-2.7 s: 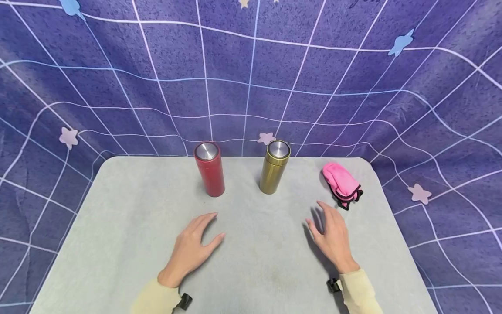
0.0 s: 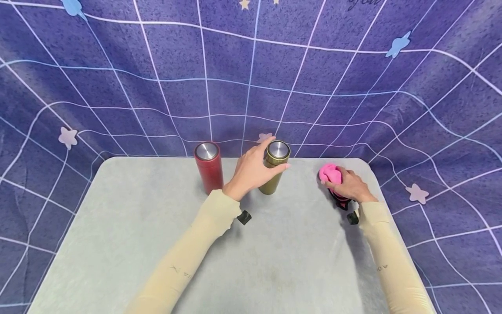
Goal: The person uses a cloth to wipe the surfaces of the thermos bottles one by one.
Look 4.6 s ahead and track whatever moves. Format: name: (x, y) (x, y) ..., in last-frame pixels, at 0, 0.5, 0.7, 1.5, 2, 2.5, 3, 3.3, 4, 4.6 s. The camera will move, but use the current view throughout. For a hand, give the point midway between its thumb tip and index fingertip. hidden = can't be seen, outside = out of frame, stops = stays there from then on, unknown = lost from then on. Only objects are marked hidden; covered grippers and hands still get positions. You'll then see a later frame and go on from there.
gold thermos bottle: (273, 169) (272, 170) (272, 171) (269, 171) (266, 174) (266, 176) stops
pink cloth with black trim: (335, 181) (334, 182) (334, 181) (335, 180) (332, 181) (324, 185) (309, 183) (301, 180) (290, 182) (294, 185)
left hand: (277, 150) (275, 153) (275, 153) (270, 157) (263, 160) (258, 162) stops
right hand: (325, 173) (326, 177) (326, 177) (328, 175) (323, 176) (313, 181) (299, 177) (290, 175) (277, 176) (280, 180)

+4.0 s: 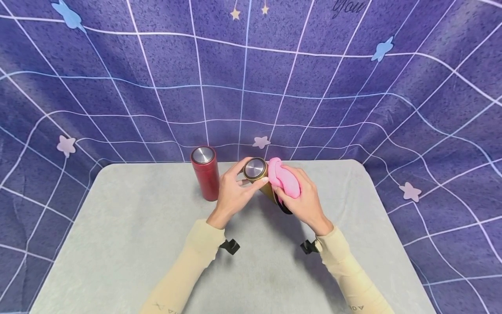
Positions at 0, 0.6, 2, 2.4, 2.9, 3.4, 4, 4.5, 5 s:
gold thermos bottle: (265, 181) (264, 179) (261, 178) (261, 178) (262, 180) (263, 183) (264, 186) (263, 189) (264, 193)
pink cloth with black trim: (285, 182) (288, 186) (295, 192) (293, 192) (289, 190) (285, 187) stops
right hand: (272, 177) (275, 182) (283, 187) (282, 187) (277, 185) stops

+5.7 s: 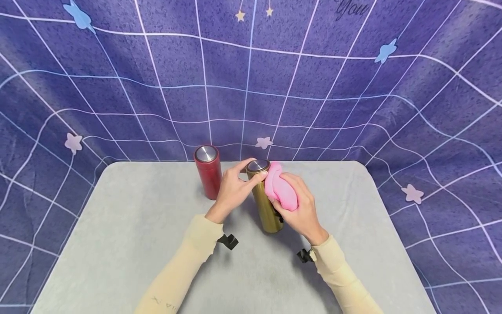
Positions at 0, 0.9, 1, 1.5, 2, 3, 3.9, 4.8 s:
pink cloth with black trim: (281, 189) (275, 191) (275, 192) (272, 198) (269, 213) (267, 238) (265, 230) (266, 215)
right hand: (271, 188) (268, 192) (268, 193) (264, 201) (260, 216) (256, 244) (254, 237) (255, 218)

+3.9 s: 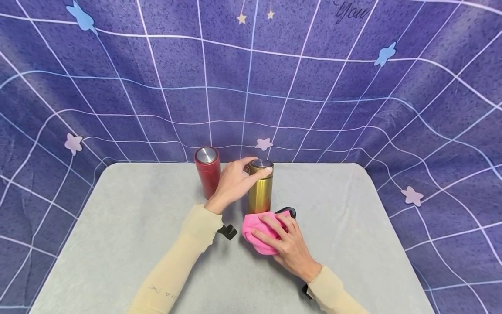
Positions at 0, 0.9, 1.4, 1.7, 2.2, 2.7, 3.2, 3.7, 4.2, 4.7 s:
gold thermos bottle: (260, 199) (261, 199) (260, 199) (261, 198) (267, 193) (269, 186) (268, 192) (270, 199) stops
pink cloth with black trim: (265, 231) (266, 216) (267, 209) (269, 206) (272, 208) (293, 207) (311, 194) (303, 181) (287, 176) (282, 179)
left hand: (261, 167) (264, 171) (263, 173) (263, 172) (269, 172) (268, 175) (264, 190) (268, 201) stops
right hand: (253, 238) (255, 219) (257, 210) (259, 207) (265, 207) (285, 208) (303, 191) (295, 174) (276, 172) (267, 176)

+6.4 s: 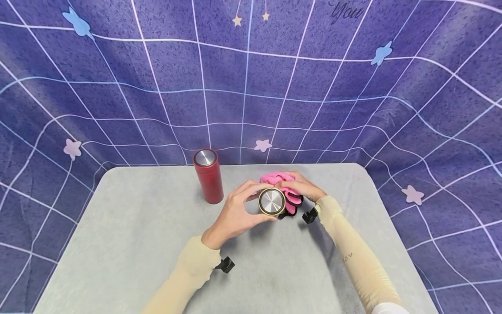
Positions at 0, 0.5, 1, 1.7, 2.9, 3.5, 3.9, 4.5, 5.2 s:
pink cloth with black trim: (284, 188) (284, 188) (285, 187) (285, 185) (301, 187) (310, 199) (292, 207) (265, 209) (267, 203)
left hand: (269, 204) (269, 205) (269, 205) (267, 205) (274, 192) (271, 181) (268, 175) (270, 173) (270, 177)
right hand: (269, 181) (270, 180) (270, 180) (266, 180) (289, 178) (297, 194) (285, 209) (253, 217) (248, 208)

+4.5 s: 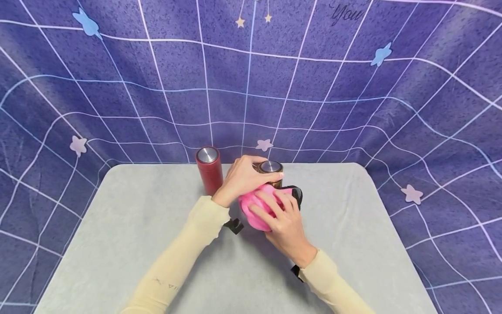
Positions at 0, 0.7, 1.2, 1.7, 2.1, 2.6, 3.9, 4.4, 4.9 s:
pink cloth with black trim: (266, 206) (267, 201) (267, 201) (268, 211) (272, 217) (274, 216) (274, 199) (276, 211) (266, 232)
left hand: (271, 171) (271, 175) (267, 180) (264, 176) (262, 175) (263, 174) (268, 181) (264, 180) (264, 176)
right hand: (254, 213) (249, 205) (248, 209) (251, 223) (252, 229) (252, 231) (244, 214) (245, 225) (254, 241)

